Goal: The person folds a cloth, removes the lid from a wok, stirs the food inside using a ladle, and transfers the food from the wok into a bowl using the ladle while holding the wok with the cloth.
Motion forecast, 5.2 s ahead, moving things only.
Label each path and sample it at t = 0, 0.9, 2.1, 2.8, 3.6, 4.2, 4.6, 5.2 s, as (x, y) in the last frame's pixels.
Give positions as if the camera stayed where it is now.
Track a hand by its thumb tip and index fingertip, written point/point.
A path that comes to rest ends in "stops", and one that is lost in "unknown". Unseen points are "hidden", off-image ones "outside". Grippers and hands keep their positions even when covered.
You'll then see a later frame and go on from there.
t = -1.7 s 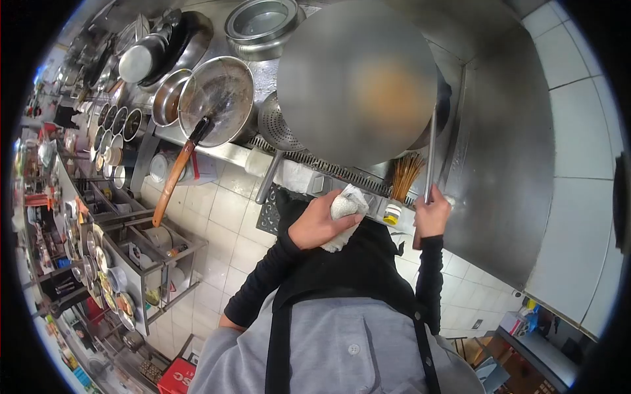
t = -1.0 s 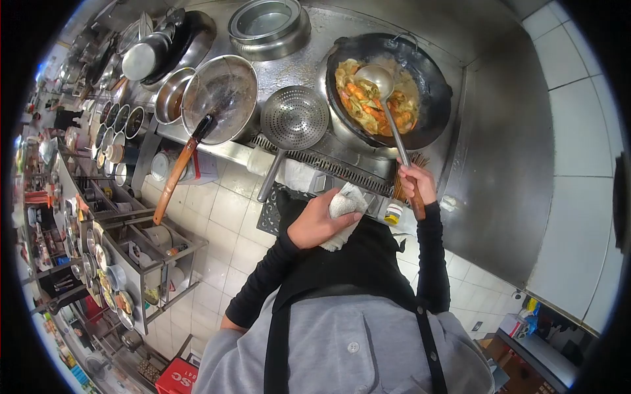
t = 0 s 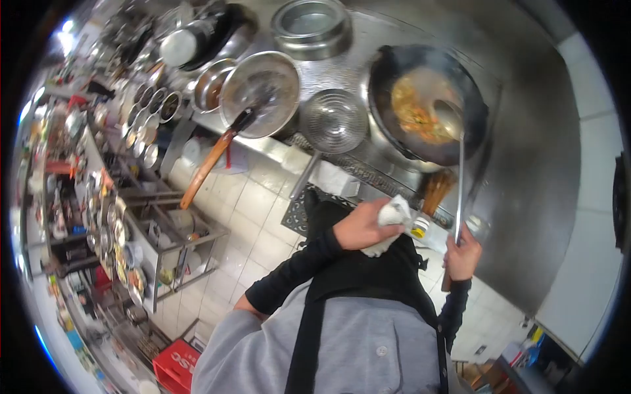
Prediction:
long steel ladle with wooden grip: (461, 177) (478, 161) (455, 168) (436, 192) (477, 163) (444, 154) (468, 147) (429, 138)
white cloth: (391, 221) (371, 223) (381, 221) (381, 217) (378, 227) (368, 218) (377, 216) (389, 222)
left hand: (402, 231)/(398, 210) (384, 225)/(382, 213) (395, 217)/(394, 211) (388, 216)/(391, 207) (383, 221)/(391, 217) (372, 217)/(374, 207) (383, 217)/(385, 208) (396, 226)/(394, 214)
right hand: (451, 237)/(458, 219) (463, 200)/(464, 196) (447, 238)/(456, 216) (441, 267)/(446, 244) (462, 202)/(467, 198) (442, 207)/(446, 192) (458, 169)/(458, 171) (438, 200)/(442, 182)

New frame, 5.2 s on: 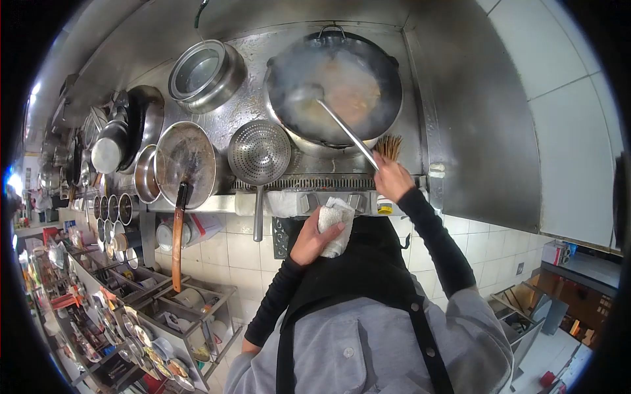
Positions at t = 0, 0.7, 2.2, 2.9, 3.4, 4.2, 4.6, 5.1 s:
long steel ladle with wooden grip: (340, 123) (366, 119) (376, 122) (364, 130) (349, 139) (344, 145) (322, 150) (373, 122)
white cloth: (335, 224) (333, 227) (329, 227) (331, 225) (328, 225) (333, 225) (333, 225) (313, 217)
orange shrimp: hidden hidden hidden hidden hidden (300, 114) (276, 121) (259, 157)
left hand: (341, 225)/(338, 213) (341, 227)/(337, 215) (330, 220)/(335, 215) (332, 218)/(337, 213) (329, 218)/(335, 214) (336, 218)/(341, 214) (334, 216)/(338, 212) (314, 209)/(321, 204)
right hand: (379, 174)/(375, 155) (376, 148)/(373, 151) (382, 163)/(380, 162) (386, 183)/(381, 171) (372, 188)/(367, 181) (365, 191)/(365, 193) (358, 207)/(352, 202) (389, 178)/(386, 163)

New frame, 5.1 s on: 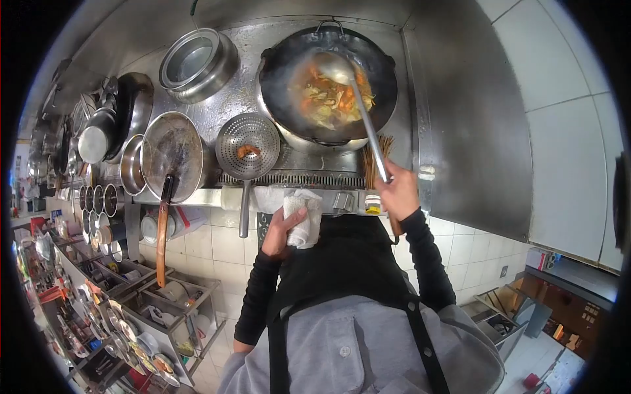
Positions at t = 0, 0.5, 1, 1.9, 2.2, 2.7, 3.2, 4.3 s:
long steel ladle with wooden grip: (367, 122) (391, 127) (379, 119) (366, 136) (361, 133) (345, 118) (353, 114) (347, 96)
white cloth: (302, 217) (312, 180) (320, 154) (327, 179) (316, 182) (318, 183) (319, 171) (284, 218)
black wok: (328, 85) (328, 85) (328, 85) (323, 98) (321, 103) (325, 100) (323, 95) (324, 86)
left hand: (303, 208)/(310, 203) (313, 167)/(319, 169) (305, 133)/(321, 140) (322, 162)/(329, 164) (326, 189)/(322, 181) (316, 168)/(321, 170) (329, 180)/(321, 168) (288, 204)/(297, 206)
right hand: (380, 180)/(378, 164) (400, 182)/(400, 172) (384, 163)/(382, 159) (367, 194)/(365, 188) (362, 190)/(361, 178) (355, 164)/(356, 167) (367, 165)/(364, 159) (358, 144)/(360, 131)

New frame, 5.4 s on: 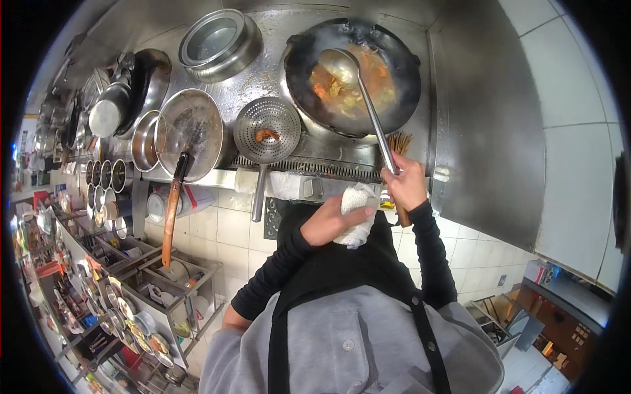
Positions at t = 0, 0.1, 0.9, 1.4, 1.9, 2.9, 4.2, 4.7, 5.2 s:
long steel ladle with wooden grip: (374, 118) (373, 121) (363, 143) (360, 134) (378, 133) (367, 117) (396, 128) (418, 128) (435, 104)
white cloth: (356, 214) (350, 213) (346, 218) (350, 220) (350, 216) (348, 220) (254, 209) (240, 206) (272, 120)
perforated steel skimmer: (267, 131) (267, 131) (267, 131) (267, 131) (267, 131) (267, 131) (265, 136) (289, 75) (324, 31)
orange shrimp: (266, 134) (266, 134) (266, 134) (266, 134) (266, 134) (266, 134) (265, 142) (280, 84) (329, 45)
orange shrimp: (320, 92) (320, 92) (309, 108) (311, 100) (350, 90) (281, 127) (271, 135) (294, 78) (345, 43)
left hand: (371, 211)/(370, 207) (366, 210)/(367, 206) (358, 213)/(361, 208) (362, 216)/(365, 211) (362, 209)/(365, 207) (357, 221)/(364, 200) (248, 194)/(264, 193) (233, 192)/(239, 178) (284, 126)/(284, 102)
right hand: (387, 170)/(383, 160) (388, 180)/(385, 170) (381, 195)/(380, 197) (376, 176)/(370, 171) (388, 180)/(381, 171) (383, 177)/(380, 156) (408, 186)/(405, 171) (422, 186)/(421, 177) (447, 177)/(453, 150)

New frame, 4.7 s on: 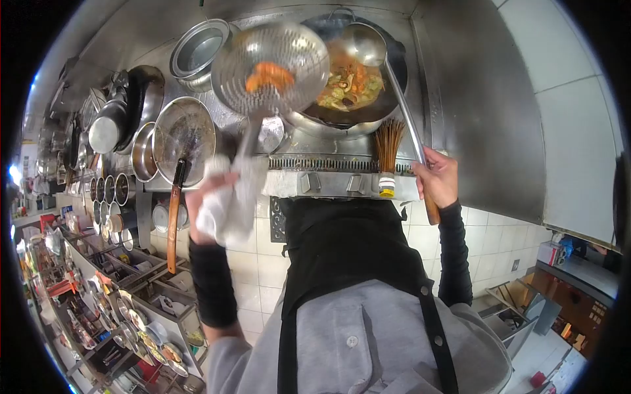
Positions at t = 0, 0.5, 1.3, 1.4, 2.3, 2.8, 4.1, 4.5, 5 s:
long steel ladle with wooden grip: (402, 106) (415, 78) (399, 84) (409, 85) (432, 72) (402, 89) (407, 110) (389, 112) (403, 104)
white cloth: (232, 200) (253, 112) (271, 106) (269, 107) (261, 118) (245, 220) (300, 193) (335, 194) (330, 192)
perforated steel skimmer: (270, 71) (298, 24) (290, 43) (290, 47) (281, 48) (249, 103) (260, 135) stops
orange shrimp: (262, 81) (304, 37) (293, 58) (294, 61) (295, 60) (258, 113) (260, 146) stops
orange shrimp: (275, 73) (318, 33) (299, 47) (301, 50) (300, 48) (258, 99) (260, 136) stops
left hand: (223, 186)/(230, 174) (266, 116)/(263, 94) (281, 116)/(277, 92) (279, 117)/(275, 94) (273, 124)/(266, 99) (231, 205)/(255, 194) (291, 179)/(300, 172) (346, 189)/(345, 181) (336, 186)/(337, 176)
right hand: (414, 164)/(412, 156) (439, 152)/(439, 122) (457, 145)/(441, 117) (471, 150)/(455, 121) (485, 136)/(474, 107) (402, 125)/(405, 113) (417, 155)/(419, 135) (400, 151)/(397, 137) (411, 147)/(413, 128)

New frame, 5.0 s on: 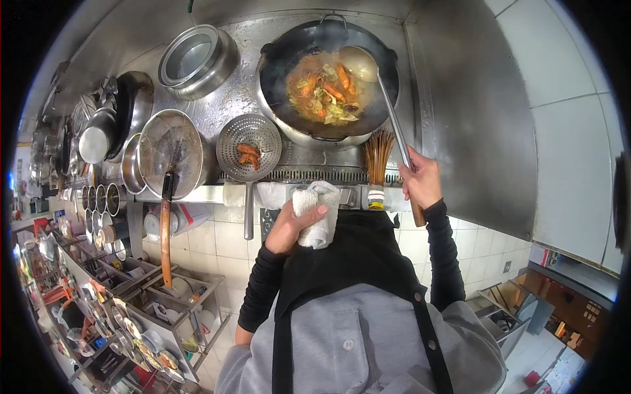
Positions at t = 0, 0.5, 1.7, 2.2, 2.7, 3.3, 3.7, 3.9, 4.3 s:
long steel ladle with wooden grip: (393, 120) (370, 130) (370, 111) (354, 93) (361, 121) (295, 142) (282, 147) (334, 110) (366, 124)
white cloth: (317, 214) (320, 217) (323, 220) (316, 220) (319, 219) (315, 220) (299, 223) (291, 222) (304, 244)
orange shrimp: (333, 91) (325, 93) (294, 57) (275, 55) (309, 85) (229, 121) (241, 143) stops
left hand: (323, 209)/(324, 197) (328, 214)/(330, 202) (330, 212)/(334, 203) (322, 211)/(328, 203) (325, 208)/(330, 200) (322, 216)/(328, 201) (302, 218)/(302, 199) (293, 218)/(302, 197) (311, 241)/(321, 228)
right hand: (401, 165)/(403, 144) (386, 168)/(383, 165) (404, 158)/(395, 163) (403, 134)/(377, 128) (390, 154)/(377, 151) (335, 173)/(330, 179) (333, 190)/(318, 160) (360, 173)/(362, 145) (366, 155)/(363, 148)

